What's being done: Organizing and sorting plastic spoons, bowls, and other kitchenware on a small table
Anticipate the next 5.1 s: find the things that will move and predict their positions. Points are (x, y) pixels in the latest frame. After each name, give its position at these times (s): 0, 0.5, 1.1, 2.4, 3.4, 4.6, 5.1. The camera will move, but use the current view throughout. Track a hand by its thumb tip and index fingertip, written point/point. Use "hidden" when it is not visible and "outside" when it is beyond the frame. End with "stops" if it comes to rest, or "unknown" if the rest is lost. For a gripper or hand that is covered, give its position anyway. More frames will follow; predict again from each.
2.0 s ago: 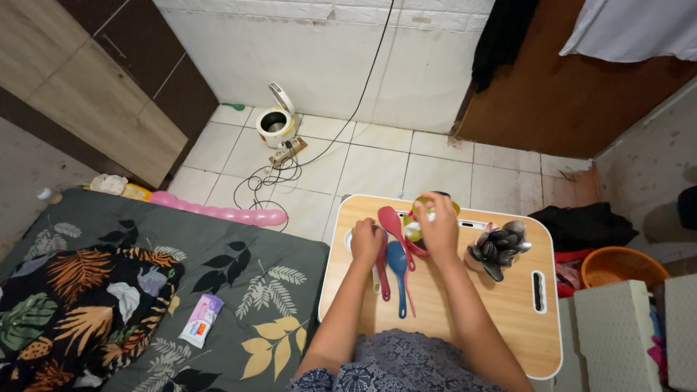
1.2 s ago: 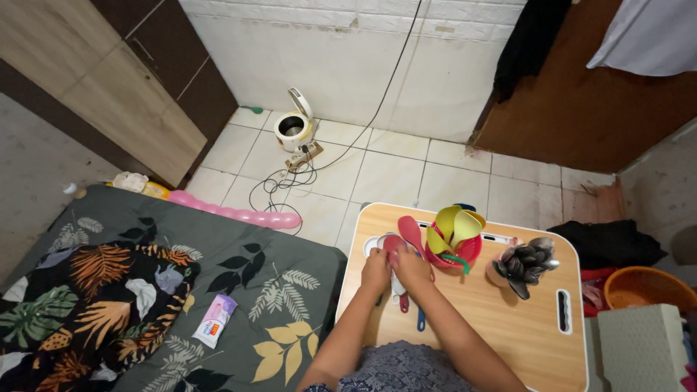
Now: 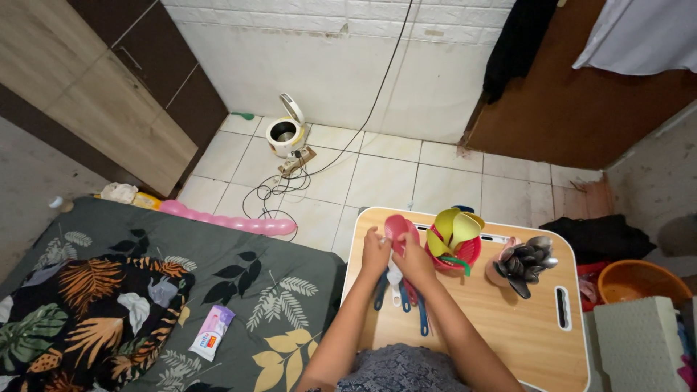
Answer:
dark red plastic rice spoon: (397, 236) (433, 216) (502, 223) (461, 239) stops
white plastic rice spoon: (418, 310) (418, 310) (418, 310) (418, 310) (418, 310) (403, 271) (403, 271)
white wet wipe: (394, 274) (433, 236) (485, 237) (456, 251) (409, 243) (400, 282) (400, 292)
left hand: (390, 239)/(377, 227) (419, 200)/(416, 190) (473, 205)/(478, 199) (445, 228)/(440, 207) (369, 261)/(354, 244) (392, 262)/(388, 251) (395, 264)/(388, 256)
right hand: (392, 253)/(397, 238) (438, 210)/(461, 180) (499, 211)/(497, 201) (460, 233)/(466, 231) (398, 236)/(402, 225) (399, 266)/(398, 255) (398, 277)/(397, 260)

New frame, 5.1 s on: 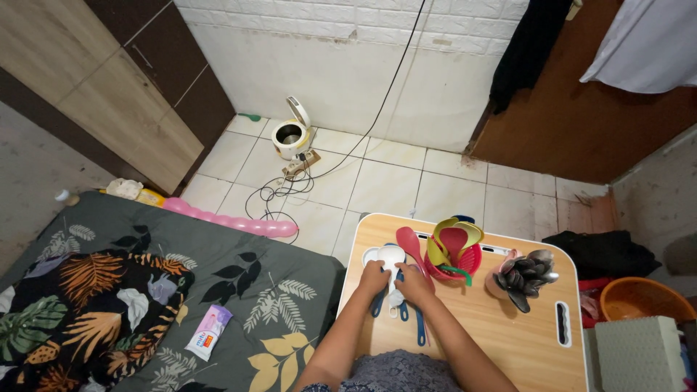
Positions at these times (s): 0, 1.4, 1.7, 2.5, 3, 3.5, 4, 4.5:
white plastic rice spoon: (392, 270) (382, 273) (382, 267) (468, 207) (491, 216) (468, 218) (458, 220) (457, 221)
white wet wipe: (396, 296) (390, 269) (390, 267) (462, 221) (479, 228) (461, 233) (454, 235) (454, 235)
left hand: (392, 268)/(386, 260) (378, 256)/(379, 261) (378, 247)/(375, 251) (443, 203)/(448, 190) (467, 210)/(473, 201) (449, 216)/(453, 206) (442, 219)/(445, 210) (445, 221)/(441, 210)
right hand: (395, 281)/(394, 264) (391, 258)/(396, 245) (393, 249)/(397, 241) (485, 207)/(482, 189) (507, 221)/(505, 203) (482, 225)/(480, 208) (472, 226)/(467, 212) (469, 227)/(467, 217)

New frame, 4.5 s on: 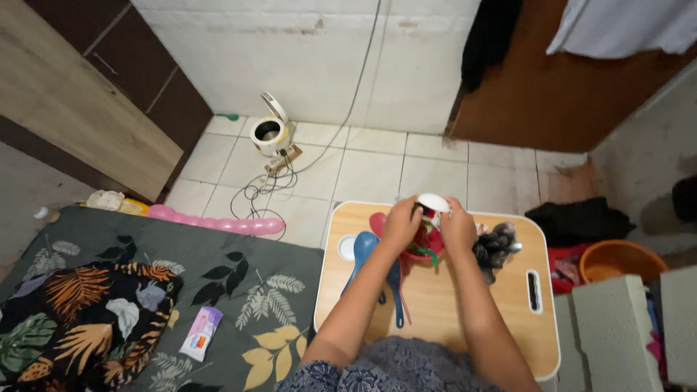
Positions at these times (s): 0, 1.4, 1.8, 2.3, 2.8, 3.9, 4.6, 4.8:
white plastic rice spoon: (432, 206) (477, 202) (453, 211) (447, 218) (440, 222) stops
white wet wipe: (433, 220) (468, 222) (449, 231) (440, 241) (435, 248) (372, 255) (382, 294) (383, 294)
left hand: (421, 207)/(417, 196) (416, 199)/(420, 193) (433, 205)/(435, 192) (437, 219)/(439, 208) (404, 217)/(406, 206) (367, 263)/(353, 251) (376, 270)/(372, 267) (377, 270)/(371, 268)
right hand: (447, 210)/(445, 200) (496, 200)/(493, 195) (469, 213)/(465, 204) (455, 227)/(453, 213) (448, 230)/(452, 215) (377, 230)/(369, 222) (381, 274)/(380, 258) (382, 273)/(382, 257)

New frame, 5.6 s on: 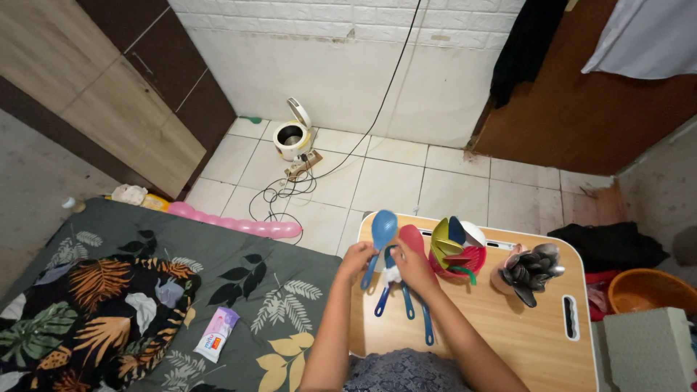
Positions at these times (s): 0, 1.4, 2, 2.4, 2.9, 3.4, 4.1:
blue plastic rice spoon: (379, 242) (479, 202) (458, 209) (481, 203) (488, 206) (462, 227) (447, 225)
white wet wipe: (391, 274) (480, 218) (461, 223) (482, 217) (484, 219) (464, 243) (410, 237)
bunch of green plastic spoons: (444, 240) hidden hidden (447, 227) (451, 234) (431, 229) (431, 229)
navy plastic spoon: (456, 231) hidden hidden (451, 222) (451, 223) (442, 223) (442, 223)
left hand: (381, 250)/(379, 249) (472, 210)/(476, 191) (459, 213)/(458, 195) (447, 210)/(446, 196) (447, 212)/(448, 202) (414, 219)/(414, 210) (397, 235)/(400, 224)
right hand: (388, 252)/(391, 241) (492, 199)/(494, 195) (466, 209)/(465, 203) (503, 201)/(505, 197) (505, 198)/(503, 194) (471, 225)/(474, 224) (410, 246)/(407, 229)

